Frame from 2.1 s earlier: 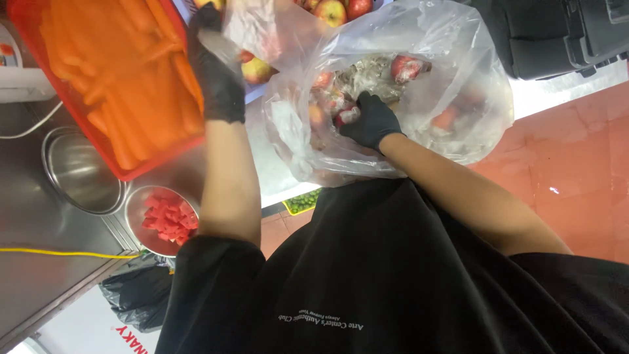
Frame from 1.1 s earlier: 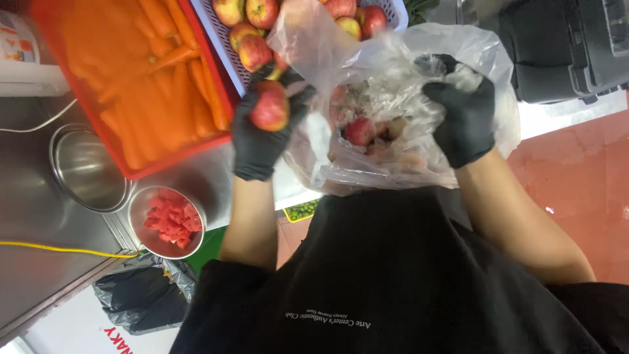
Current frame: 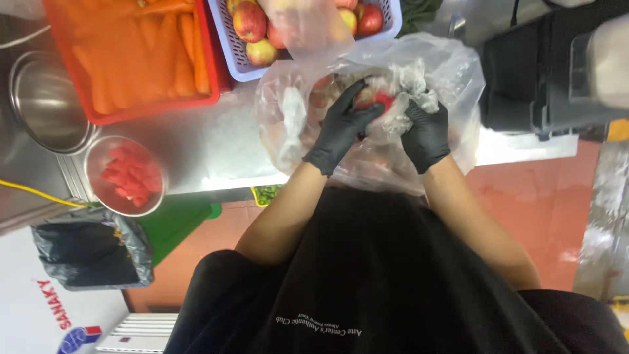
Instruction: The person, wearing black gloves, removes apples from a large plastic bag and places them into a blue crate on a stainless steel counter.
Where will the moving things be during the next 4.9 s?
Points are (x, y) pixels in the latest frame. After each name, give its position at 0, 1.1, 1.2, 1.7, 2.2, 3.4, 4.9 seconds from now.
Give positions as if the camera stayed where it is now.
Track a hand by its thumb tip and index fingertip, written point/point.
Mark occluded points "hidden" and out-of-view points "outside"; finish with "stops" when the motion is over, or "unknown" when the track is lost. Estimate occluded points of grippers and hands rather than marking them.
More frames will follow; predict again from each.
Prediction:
crumpled wad of plastic wrap: (413, 88) (404, 90) (401, 90) (403, 99) (381, 118) (423, 56) (371, 75)
red apple: (375, 102) (376, 124) (384, 129) (364, 112) (352, 121) (395, 119) hidden
left hand: (379, 112)/(369, 82) (394, 128)/(375, 103) (395, 135)/(377, 107) (378, 117)/(361, 95) (340, 110)/(347, 100) (391, 114)/(386, 97) (279, 61)/(276, 50)
right hand: (399, 109)/(409, 84) (398, 95)/(401, 83) (400, 92)/(402, 81) (413, 94)/(393, 82) (378, 119)/(372, 113) (416, 52)/(410, 58) (360, 114)/(379, 85)

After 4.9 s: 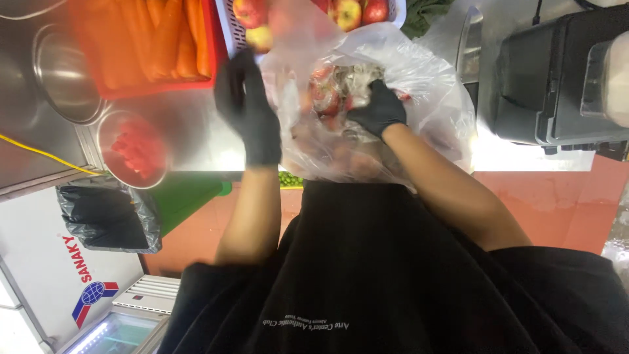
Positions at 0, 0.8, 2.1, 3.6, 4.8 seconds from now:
large clear plastic bag: (369, 103) (369, 103) (369, 103) (369, 103) (370, 117)
crumpled wad of plastic wrap: (364, 81) (393, 115) (394, 125) (393, 133) (414, 121)
red and yellow apple: hidden (368, 109) (360, 115) (363, 130) (360, 108)
left hand: (261, 66)/(259, 54) (375, 141)/(351, 99) (377, 122)/(357, 101) (366, 145)/(355, 113) (338, 91)/(341, 91)
right hand: (350, 119)/(372, 91) (375, 123)/(379, 97) (385, 117)/(389, 107) (383, 151)/(393, 133) (397, 124)/(415, 112)

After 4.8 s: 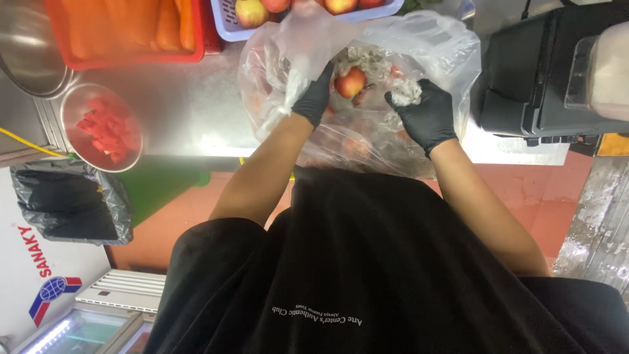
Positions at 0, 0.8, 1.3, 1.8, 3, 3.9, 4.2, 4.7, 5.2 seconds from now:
large clear plastic bag: (360, 93) (356, 85) (356, 85) (356, 85) (356, 85) (356, 85) (356, 85) (362, 97) (375, 94)
crumpled wad of plastic wrap: (405, 92) (385, 70) (403, 46) (412, 65) (409, 88) (350, 50) (354, 48) (400, 92) (403, 97)
red and yellow apple: (350, 82) (350, 82) (350, 82) (350, 82) (350, 82) (350, 82) (350, 82) (342, 81) (331, 97)
small red-orange apple: hidden (358, 81) (367, 90) (362, 84) (349, 93) (328, 106) (331, 113) (329, 121) (335, 133)
left hand: (328, 62)/(331, 62) (364, 89)/(357, 57) (378, 102)/(367, 70) (368, 94)/(368, 63) (350, 93)/(357, 69) (340, 108)/(328, 95) (340, 103)/(335, 88) (345, 127)/(344, 106) (332, 104)/(341, 102)
right hand: (388, 94)/(407, 84) (381, 73)/(377, 62) (393, 45)/(391, 44) (401, 68)/(396, 62) (412, 83)/(404, 80) (339, 84)/(346, 73) (335, 77)/(350, 62) (382, 64)/(376, 58) (397, 70)/(383, 73)

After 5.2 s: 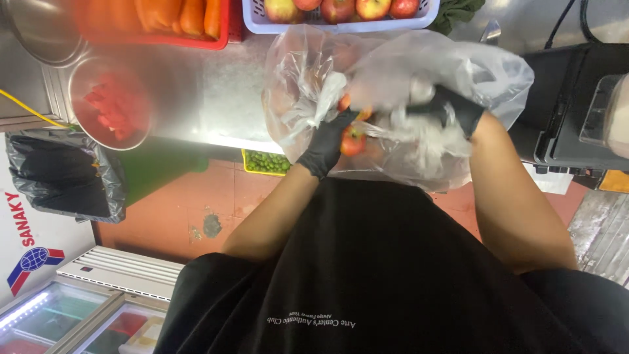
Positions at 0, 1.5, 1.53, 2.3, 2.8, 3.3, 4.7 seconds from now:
large clear plastic bag: (395, 106) (388, 111) (388, 111) (391, 116) (398, 118) (407, 111) (386, 101)
crumpled wad of plastic wrap: (425, 113) (430, 104) (427, 105) (431, 101) (424, 100) (454, 73) (454, 73)
red and yellow apple: (356, 105) (350, 103) (349, 101) (275, 7) hidden hidden hidden
small red-orange apple: (352, 141) (343, 138) (341, 136) (263, 66) hidden hidden hidden
left hand: (354, 112)/(361, 110) (346, 111)/(353, 105) (341, 109)/(349, 102) (284, 18)/outside unknown
right hand: (422, 86)/(407, 87) (415, 92)/(423, 84) (415, 92)/(424, 82) (414, 114)/(433, 92) (424, 98)/(441, 75) (411, 91)/(432, 69) (406, 116)/(412, 70)

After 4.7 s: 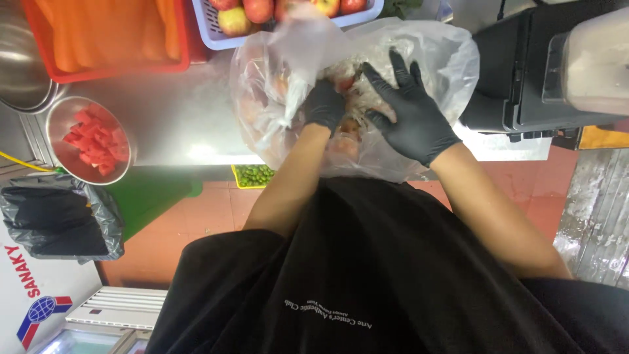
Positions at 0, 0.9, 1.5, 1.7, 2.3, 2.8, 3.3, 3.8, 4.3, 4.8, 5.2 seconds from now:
large clear plastic bag: (354, 98) (377, 77) stops
red apple: (344, 85) (381, 105) (377, 89) (374, 93) (405, 95) (410, 88) (408, 104) (410, 113) (392, 124) (378, 117) (339, 114)
left hand: (347, 87)/(334, 79) (376, 138)/(367, 87) (383, 99)/(379, 72) (378, 96)/(378, 68) (399, 105)/(402, 67) (392, 85)/(421, 59) (419, 125)/(418, 85) (387, 129)/(396, 109) (388, 142)/(399, 106) (372, 119)/(389, 95) (317, 101)/(357, 95)
right hand: (370, 113)/(366, 66) (379, 121)/(397, 81) (412, 111)/(415, 100) (399, 121)/(405, 106) (390, 123)/(410, 147) (416, 121)/(419, 134) (432, 119)/(433, 117) (443, 104)/(441, 104) (436, 93)/(432, 97) (416, 87)/(413, 92) (428, 84)/(424, 91)

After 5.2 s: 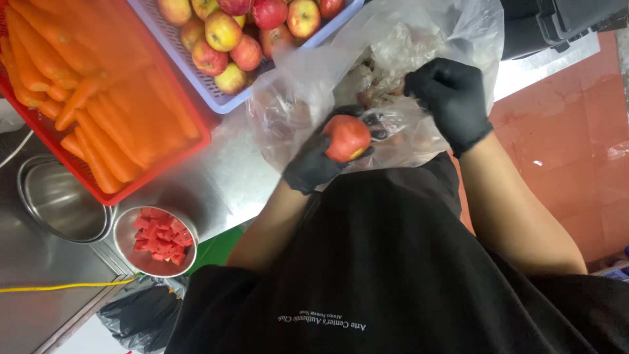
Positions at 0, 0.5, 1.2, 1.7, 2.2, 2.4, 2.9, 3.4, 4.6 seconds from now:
red apple: (346, 138) (222, 110) hidden hidden hidden hidden hidden hidden hidden
yellow apple with red blush: hidden hidden (367, 105) (387, 101) (381, 101) (382, 98) (367, 93) (354, 81) (357, 83)
left hand: (322, 136)/(355, 114) (234, 110)/(224, 75) (272, 111)/(281, 102) (381, 102)/(383, 82) (401, 107)/(387, 82) (400, 106)/(379, 79) (373, 90)/(369, 71) (365, 76)/(348, 54) (352, 86)/(355, 65)
right hand: (414, 78)/(413, 85) (357, 114)/(369, 107) (368, 119)/(375, 83) (393, 127)/(410, 71) (394, 101)/(394, 81) (407, 83)/(407, 79) (413, 81)/(407, 84) (386, 116)/(383, 106) (376, 161)/(372, 142)

